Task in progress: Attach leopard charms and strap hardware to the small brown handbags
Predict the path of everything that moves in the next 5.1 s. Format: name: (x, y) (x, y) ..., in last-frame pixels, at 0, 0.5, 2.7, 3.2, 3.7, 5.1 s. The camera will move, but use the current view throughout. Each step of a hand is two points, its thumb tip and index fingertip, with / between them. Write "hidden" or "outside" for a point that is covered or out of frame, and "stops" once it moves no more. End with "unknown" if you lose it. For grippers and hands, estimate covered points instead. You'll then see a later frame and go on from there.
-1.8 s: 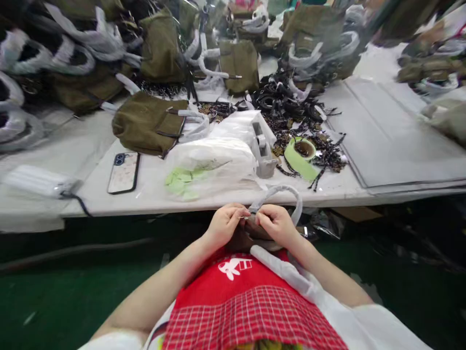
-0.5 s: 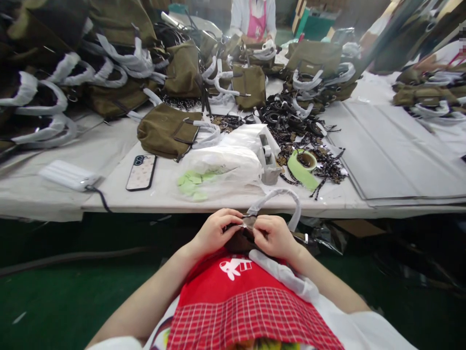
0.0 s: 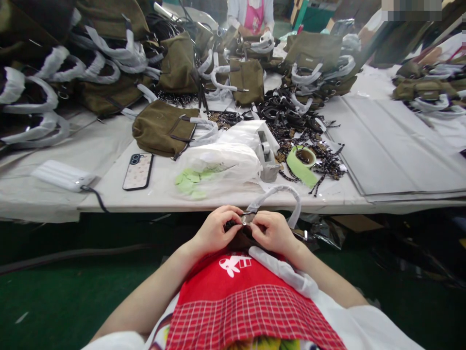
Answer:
olive-brown handbag with white-wrapped handles: (248, 238) (250, 239) hidden hidden hidden (261, 235)
coiled black strap: hidden hidden hidden (285, 143) (300, 117) (241, 182)
left hand: (237, 226)/(241, 227) (241, 225)/(245, 223) (280, 123)/(286, 109) (280, 144)/(292, 136) (286, 124)/(294, 125) (223, 197)/(217, 203)

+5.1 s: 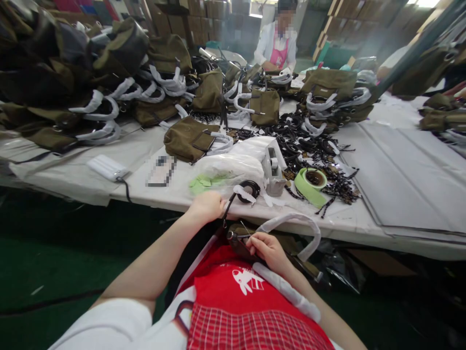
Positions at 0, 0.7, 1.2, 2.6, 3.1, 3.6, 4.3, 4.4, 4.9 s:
coiled black strap: (247, 192) (247, 193) (247, 194) (247, 196) (248, 196) (248, 197) (246, 197) (246, 195) (251, 226)
left hand: (228, 202)/(221, 207) (224, 227)/(229, 219) (226, 225)/(231, 224) (242, 231)/(239, 235) (240, 232)/(238, 237) (241, 233)/(239, 239) (233, 233)/(229, 230) (236, 237)/(232, 231) (242, 225)/(242, 227)
right hand: (250, 238)/(247, 248) (235, 238)/(234, 247) (234, 236)/(233, 245) (243, 235)/(237, 236) (242, 237)/(236, 237) (242, 238)/(237, 241) (250, 207)/(245, 202) (250, 205)/(245, 201) (261, 240)/(257, 235)

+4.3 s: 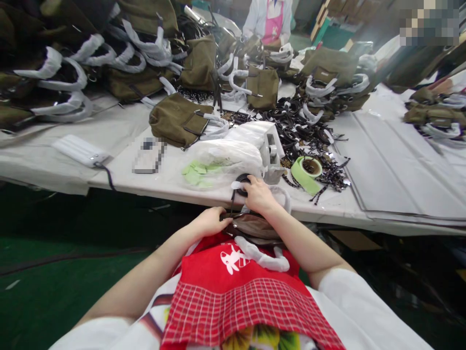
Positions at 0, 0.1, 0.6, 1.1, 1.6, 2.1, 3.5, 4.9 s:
olive-brown handbag with white-wrapped handles: (253, 228) (253, 229) (255, 235) (260, 229) (260, 224) (257, 222) (278, 218) (312, 224)
coiled black strap: (243, 185) (243, 183) (252, 215) (257, 226) hidden hidden hidden hidden
left hand: (231, 220)/(227, 217) (234, 224)/(230, 219) (240, 213)/(239, 215) (243, 214)/(244, 211) (243, 216)/(243, 213) (227, 235)/(241, 209) (253, 198)/(252, 198) (289, 216)/(291, 186)
right hand: (248, 195)/(243, 190) (247, 193)/(242, 189) (263, 228)/(258, 223) (271, 231)/(268, 229) (273, 223)/(269, 217) (288, 229)/(285, 226) (307, 155)/(306, 158) (367, 184)/(354, 183)

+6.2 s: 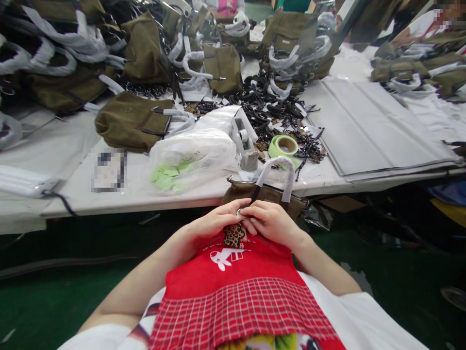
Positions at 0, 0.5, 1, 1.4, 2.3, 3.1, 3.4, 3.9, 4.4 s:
olive-brown handbag with white-wrapped handles: (264, 202) (264, 202) (264, 202) (264, 202) (261, 211) (263, 209) (263, 211) stops
leopard charm with clasp: (234, 234) (245, 221) (258, 189) (253, 221) (280, 207) (279, 216) (273, 201) (284, 196) (283, 195)
left hand: (243, 218)/(252, 202) (243, 212)/(245, 213) (259, 207)/(265, 209) (263, 207)/(263, 208) (283, 192)/(276, 189) (294, 181)/(293, 178) (293, 188)/(289, 183) (284, 187)/(283, 185) (283, 185)/(277, 182)
right hand: (249, 218)/(240, 216) (251, 210)/(247, 213) (262, 201)/(261, 212) (258, 210)/(260, 219) (289, 206)/(290, 217) (286, 219)/(293, 230) (287, 199)/(290, 206) (291, 195)/(291, 200) (293, 192)/(287, 195)

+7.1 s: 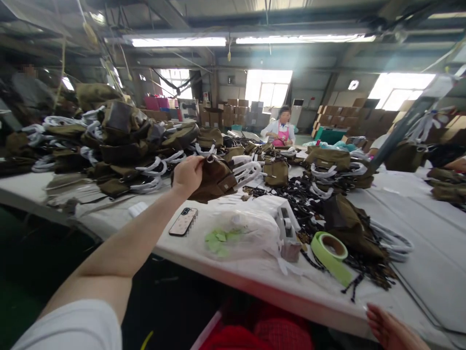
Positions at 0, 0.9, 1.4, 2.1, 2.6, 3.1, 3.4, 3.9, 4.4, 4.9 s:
olive-brown handbag with zip pocket: (211, 179) (275, 332) (274, 334) (267, 323) (270, 322) (294, 330) (292, 320) (301, 327) (302, 334) (299, 336)
left hand: (201, 164)/(204, 162) (265, 297)/(264, 286) (237, 262)/(236, 264) (258, 311)/(266, 288) (278, 309)/(275, 307) (268, 291)/(271, 294) (282, 305)/(279, 310) (283, 287)/(278, 297) stops
right hand: (372, 308)/(362, 304) (297, 336)/(294, 313) (310, 344)/(302, 320) (305, 318)/(307, 344) unknown

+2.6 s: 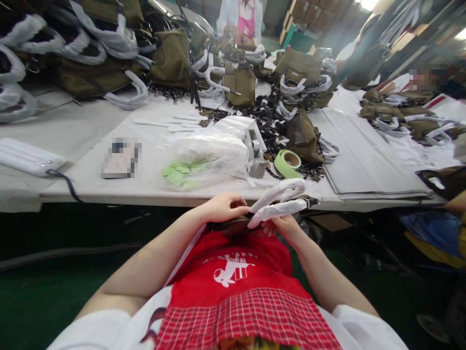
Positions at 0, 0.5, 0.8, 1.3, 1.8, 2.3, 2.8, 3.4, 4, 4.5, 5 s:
olive-brown handbag with zip pocket: (244, 224) (263, 224) (263, 219) (267, 219) (268, 223) (268, 225) (272, 228) (262, 222) (252, 219) (254, 222) (256, 224)
left hand: (249, 214)/(246, 213) (239, 204)/(241, 205) (253, 210)/(249, 213) (253, 198)/(248, 206) (253, 198)/(248, 204) (252, 197)/(249, 204) (263, 207)/(257, 208) (242, 203)/(250, 197) (173, 167)/(174, 167) (167, 171)/(171, 167) (183, 171)/(185, 173)

